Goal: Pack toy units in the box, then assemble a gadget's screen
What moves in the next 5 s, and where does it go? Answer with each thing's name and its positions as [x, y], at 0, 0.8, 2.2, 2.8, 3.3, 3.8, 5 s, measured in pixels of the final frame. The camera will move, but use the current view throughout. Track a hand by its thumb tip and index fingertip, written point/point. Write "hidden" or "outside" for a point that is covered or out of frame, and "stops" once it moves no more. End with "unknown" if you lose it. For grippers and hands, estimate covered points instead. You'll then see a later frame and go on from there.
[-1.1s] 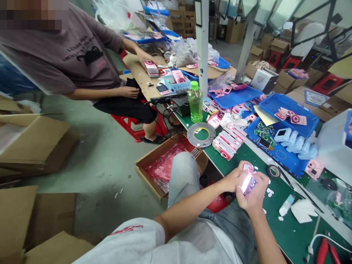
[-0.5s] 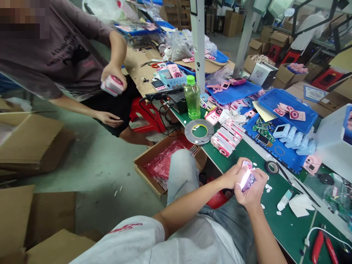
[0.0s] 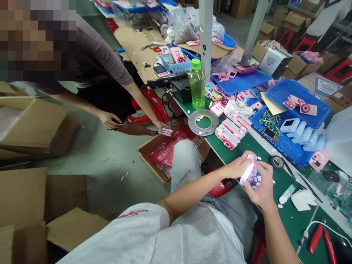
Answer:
right hand: [244, 179]/[252, 164] [253, 175]/[245, 168] [256, 169]/[248, 166] [253, 180]/[249, 176] [249, 181]/[249, 182] [244, 177]/[248, 181] [249, 176]/[249, 181]

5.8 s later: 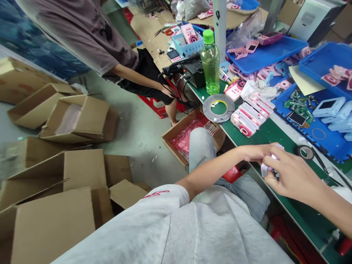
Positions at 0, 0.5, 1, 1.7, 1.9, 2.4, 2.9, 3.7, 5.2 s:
pink and white toy camera: [268, 164] [274, 160] [276, 163] [274, 159] [273, 160] [274, 160] [274, 159] [273, 160] [273, 153]
right hand: [270, 167]/[268, 171] [278, 173]/[282, 173] [281, 177]/[283, 183] [278, 176]/[283, 182] [279, 176]/[281, 183] [283, 176]/[282, 184] [282, 173]/[281, 181] [279, 175]/[278, 178] [279, 170]/[278, 173]

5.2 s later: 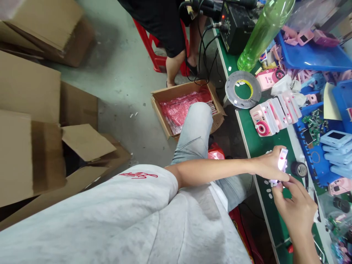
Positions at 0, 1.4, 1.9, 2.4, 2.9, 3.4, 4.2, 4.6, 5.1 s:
pink and white toy camera: [281, 164] [281, 165] [277, 161] [277, 165] [277, 167] [273, 163] [271, 162] stops
black-bordered clear screen cover: [284, 170] [285, 170] [290, 173] [293, 176] [302, 182] [315, 138] [293, 115] [294, 115] [297, 114]
left hand: [288, 182]/[285, 148] [286, 181]/[286, 148] [283, 177]/[284, 150] [276, 172]/[284, 155] [275, 166]/[288, 161] [282, 158]/[287, 164] [281, 146]/[288, 163] [275, 141]/[287, 162] [277, 138]/[289, 160]
right hand: [282, 182]/[280, 184] [282, 183]/[280, 185] [292, 187]/[290, 190] [298, 192]/[293, 193] [310, 197]/[306, 197] [326, 148]/[329, 148] [300, 123]/[298, 121] [300, 124]/[296, 123] [308, 132]/[303, 128]

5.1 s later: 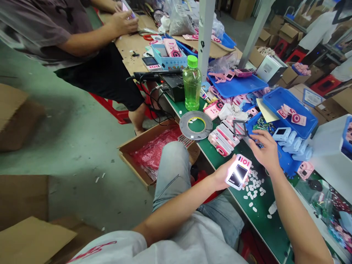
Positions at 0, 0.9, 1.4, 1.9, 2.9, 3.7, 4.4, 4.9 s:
pink and white toy camera: [239, 172] [239, 184] [240, 184] [240, 185] [241, 187] [241, 185] [242, 181] [243, 175]
left hand: [235, 152]/[252, 166] [248, 161]/[251, 179] [249, 164]/[253, 184] [251, 166]/[252, 186] [238, 182]/[256, 182] [238, 188]/[256, 180] [240, 184]/[246, 175] [242, 182]/[245, 171]
right hand: [251, 140]/[248, 138] [250, 187]/[239, 180] [251, 191]/[244, 185] [253, 190]/[245, 185] [254, 190]/[244, 183] [251, 188]/[243, 179] [238, 191]/[242, 183] [242, 186]/[243, 186]

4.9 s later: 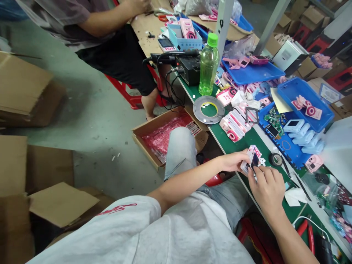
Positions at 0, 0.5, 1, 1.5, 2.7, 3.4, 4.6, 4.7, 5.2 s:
left hand: [250, 165]/[253, 157] [254, 147]/[256, 155] [255, 148]/[256, 153] [254, 148]/[256, 153] [255, 162]/[255, 155] [255, 163]/[256, 156] [251, 148]/[253, 151] [251, 149]/[253, 151] [248, 149]/[252, 151]
right hand: [251, 168]/[252, 168] [253, 167]/[254, 169] [256, 168]/[256, 171] [257, 168]/[256, 172] [256, 170]/[256, 170] [258, 170]/[258, 168] [251, 164]/[248, 164] stops

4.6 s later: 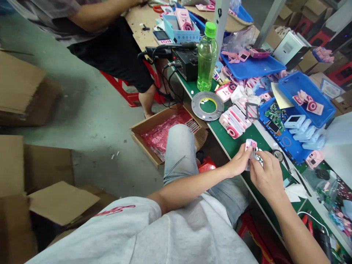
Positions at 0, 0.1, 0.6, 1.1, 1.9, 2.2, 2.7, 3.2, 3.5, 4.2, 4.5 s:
left hand: [252, 145]/[254, 147] [252, 146]/[254, 148] [249, 145]/[253, 148] [249, 145]/[254, 147] [251, 145]/[254, 147] [250, 149]/[251, 145] [252, 152]/[252, 141] [254, 163]/[253, 141] [254, 162]/[253, 142] stops

